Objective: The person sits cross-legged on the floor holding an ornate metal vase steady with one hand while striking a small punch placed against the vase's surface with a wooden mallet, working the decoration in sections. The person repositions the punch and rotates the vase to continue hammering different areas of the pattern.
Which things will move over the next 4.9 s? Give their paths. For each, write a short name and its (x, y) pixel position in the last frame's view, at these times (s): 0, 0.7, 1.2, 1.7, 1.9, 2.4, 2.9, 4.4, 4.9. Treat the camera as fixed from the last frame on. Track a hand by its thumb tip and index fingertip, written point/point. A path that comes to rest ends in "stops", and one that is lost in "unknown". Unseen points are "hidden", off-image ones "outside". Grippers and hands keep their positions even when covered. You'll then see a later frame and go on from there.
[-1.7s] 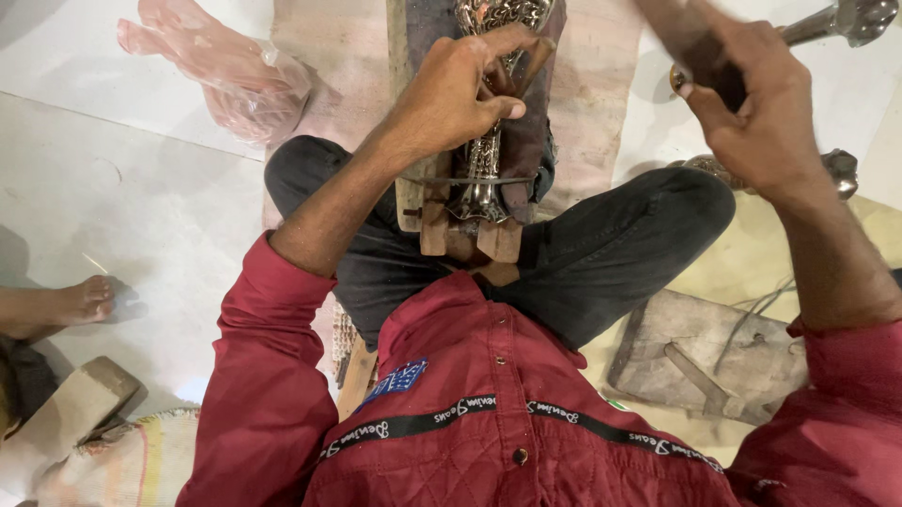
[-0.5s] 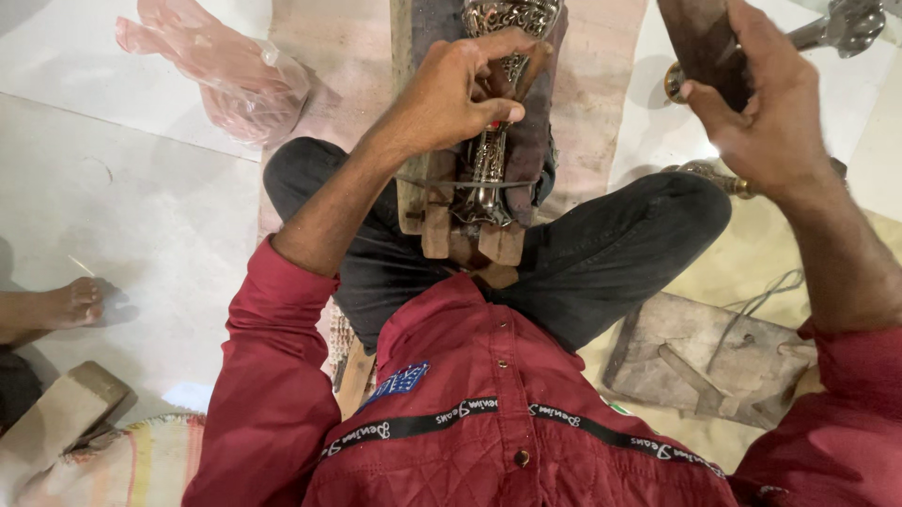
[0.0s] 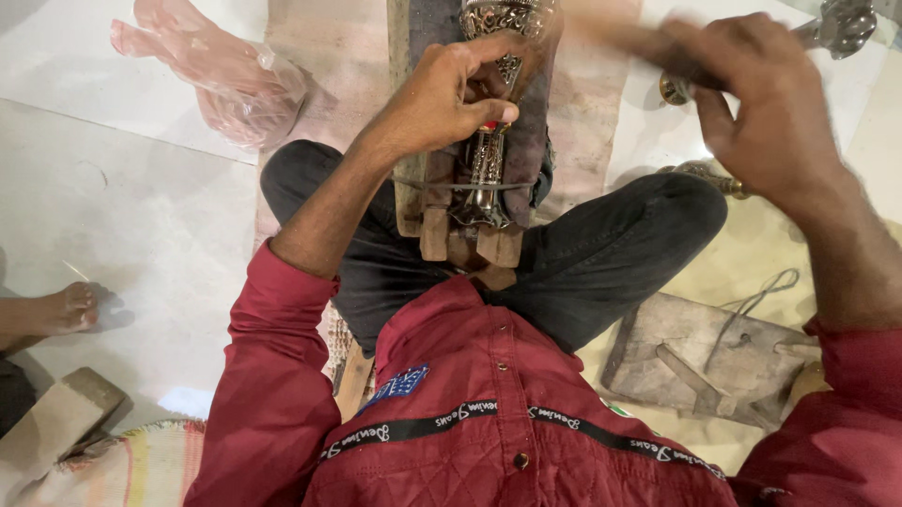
wooden mallet: (676, 54) (651, 44) (690, 31) (695, 25) (700, 27) (655, 21) (637, 13) hidden hidden
small punch with red end: (521, 79) (517, 81) (514, 79) (513, 80) (511, 82) (506, 83) (503, 83) (424, 77) (461, 83)
left hand: (509, 115)/(528, 51) (512, 117)/(528, 45) (518, 114)/(527, 40) (516, 116)/(521, 44) (517, 113)/(526, 43) (514, 111)/(525, 50) (514, 110)/(522, 52) (446, 92)/(413, 39) (475, 105)/(458, 50)
right hand: (697, 86)/(684, 22) (699, 80)/(681, 8) (700, 70)/(683, 15) (695, 67)/(680, 5) (697, 63)/(693, 7) (729, 49)/(678, 15) (700, 45)/(672, 3) unknown

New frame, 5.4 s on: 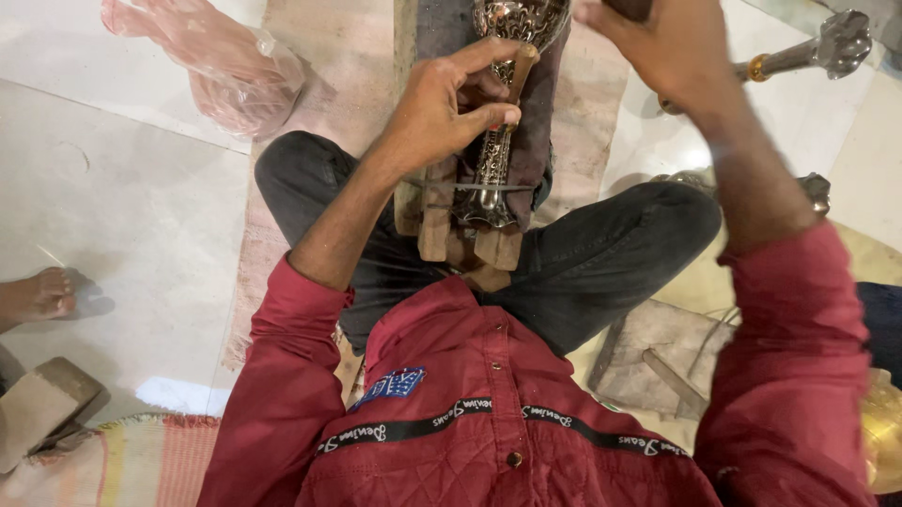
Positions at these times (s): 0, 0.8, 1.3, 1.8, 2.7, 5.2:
wooden mallet: (630, 7) (642, 30) (668, 27) (666, 22) (660, 20) hidden
small punch with red end: (517, 83) (518, 80) (516, 79) (515, 81) (509, 82) (442, 122)
left hand: (514, 115)/(523, 46) (515, 110)/(521, 43) (520, 111)/(529, 46) (524, 111)/(525, 38) (520, 110)/(531, 47) (460, 130)/(435, 97)
right hand: (577, 11)/(614, 4) (683, 74)/(666, 16) (691, 59)/(696, 12) (696, 54)/outside (691, 50)/(688, 8) unknown

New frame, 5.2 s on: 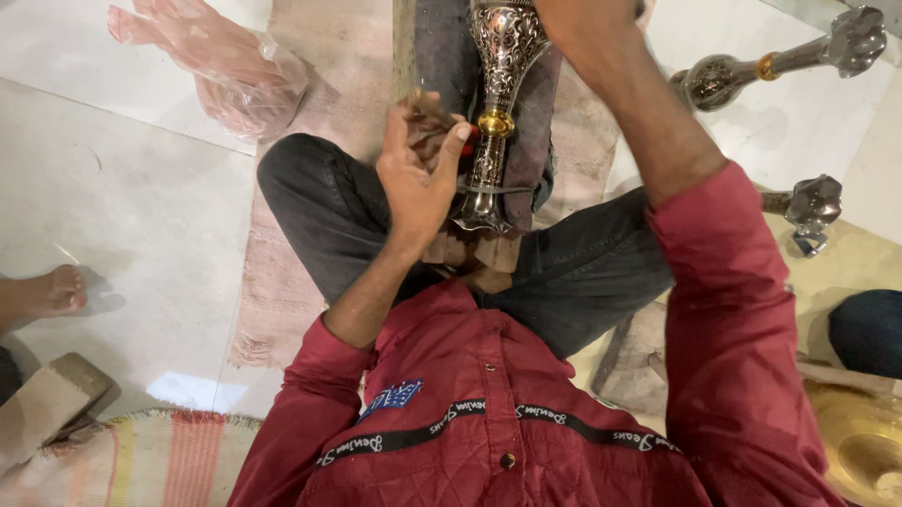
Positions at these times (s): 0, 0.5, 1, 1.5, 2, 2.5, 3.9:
wooden mallet: hidden (622, 20) (561, 18) (573, 14) (619, 33) (603, 21) (671, 26)
small punch with red end: (444, 123) (458, 116) (462, 109) (466, 102) (480, 104) (481, 103) (489, 100)
left hand: (461, 130)/(437, 98) (477, 128)/(450, 82) (478, 122)/(443, 77) (482, 122)/(453, 69) (492, 125)/(476, 72) (490, 127)/(476, 77) (497, 129)/(491, 69)

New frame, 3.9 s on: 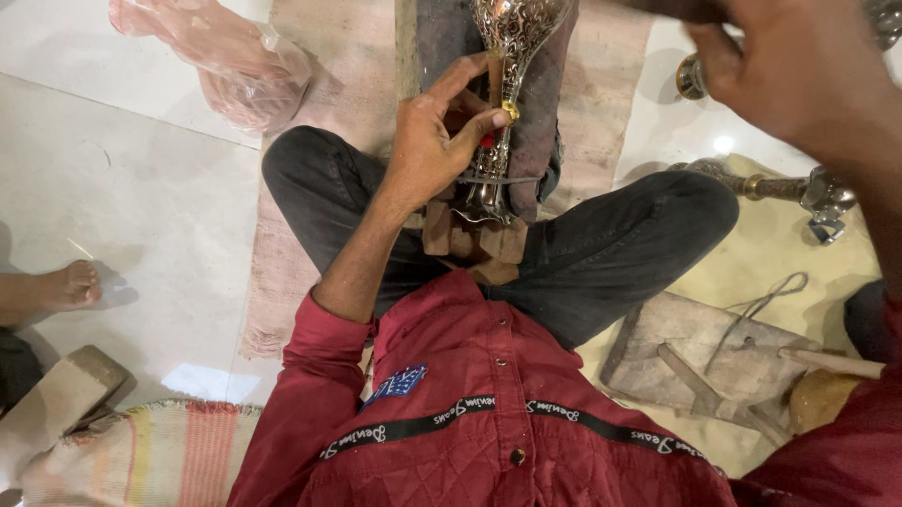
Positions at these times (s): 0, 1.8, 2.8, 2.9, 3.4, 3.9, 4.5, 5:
wooden mallet: (684, 7) hidden (657, 49) (691, 45) (711, 50) (657, 50) (714, 49) (720, 46)
small punch with red end: (495, 89) (493, 81) (526, 71) (527, 69) stops
left hand: (503, 118)/(496, 56) (503, 112)/(499, 53) (519, 97)/(537, 40) (520, 97)/(541, 39) (519, 98)/(546, 35) (524, 96)/(541, 43) (526, 98)/(542, 37) (525, 97)/(541, 36)
right hand: (697, 23)/outside outside (676, 84)/(678, 17) (677, 83)/(681, 13) (680, 78)/(692, 13) (684, 85)/(692, 26) (696, 86)/(694, 25) (708, 79)/(711, 6)

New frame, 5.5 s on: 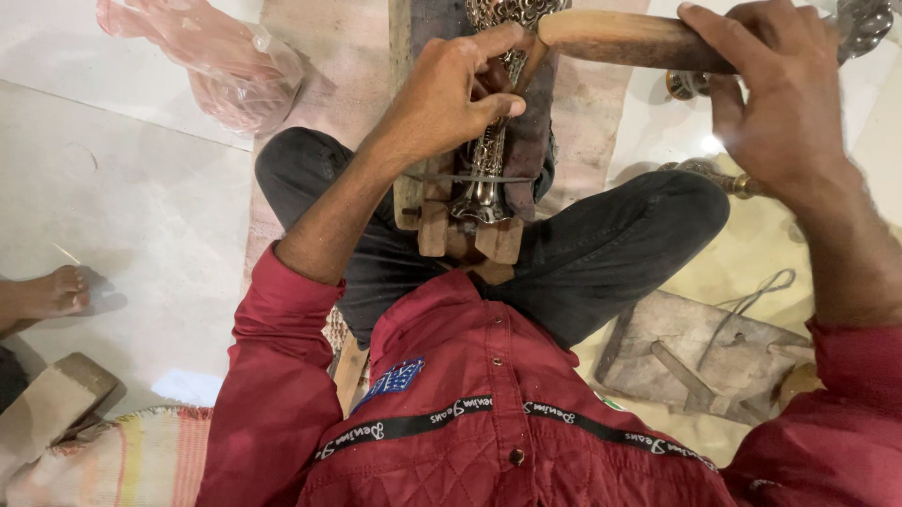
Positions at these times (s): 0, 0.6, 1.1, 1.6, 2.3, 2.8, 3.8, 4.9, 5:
wooden mallet: (665, 42) (702, 30) (667, 25) (721, 21) (700, 9) (667, 9) (711, 3) (650, 57) (661, 60)
left hand: (520, 102)/(533, 32) (520, 104)/(533, 36) (521, 106)/(535, 42) (525, 109)/(537, 39) (523, 107)/(532, 35) (522, 103)/(529, 38) (520, 103)/(525, 42) (512, 106)/(519, 44) (510, 109)/(516, 46)
right hand: (715, 80)/(696, 28) (698, 68)/outside (725, 58)/outside (722, 57)/(717, 14) (711, 43)/outside (736, 50)/outside (746, 34)/outside (694, 85)/(664, 35) (698, 85)/(665, 33)

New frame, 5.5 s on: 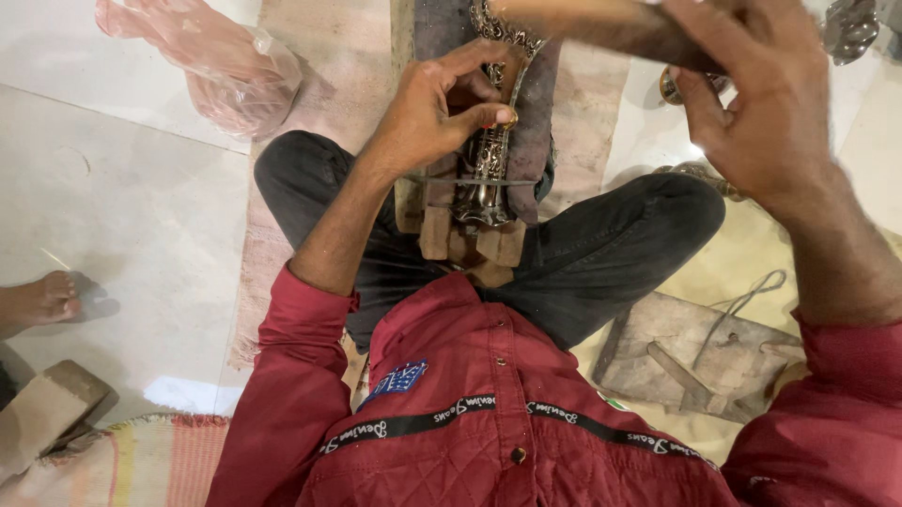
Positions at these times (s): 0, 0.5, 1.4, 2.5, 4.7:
wooden mallet: (651, 34) (614, 85) (581, 142) hidden hidden
small punch with red end: (509, 82) (428, 85) (439, 197) (441, 190) (452, 182)
left hand: (513, 113)/(516, 45) (442, 91)/(426, 45) (483, 239)/(449, 192) (487, 221)/(448, 180) (450, 182)/(442, 179)
right hand: (687, 73)/(675, 16) (627, 116)/(623, 66) (572, 131)/(564, 128) (473, 122)/(491, 115) (681, 32)/(717, 8)

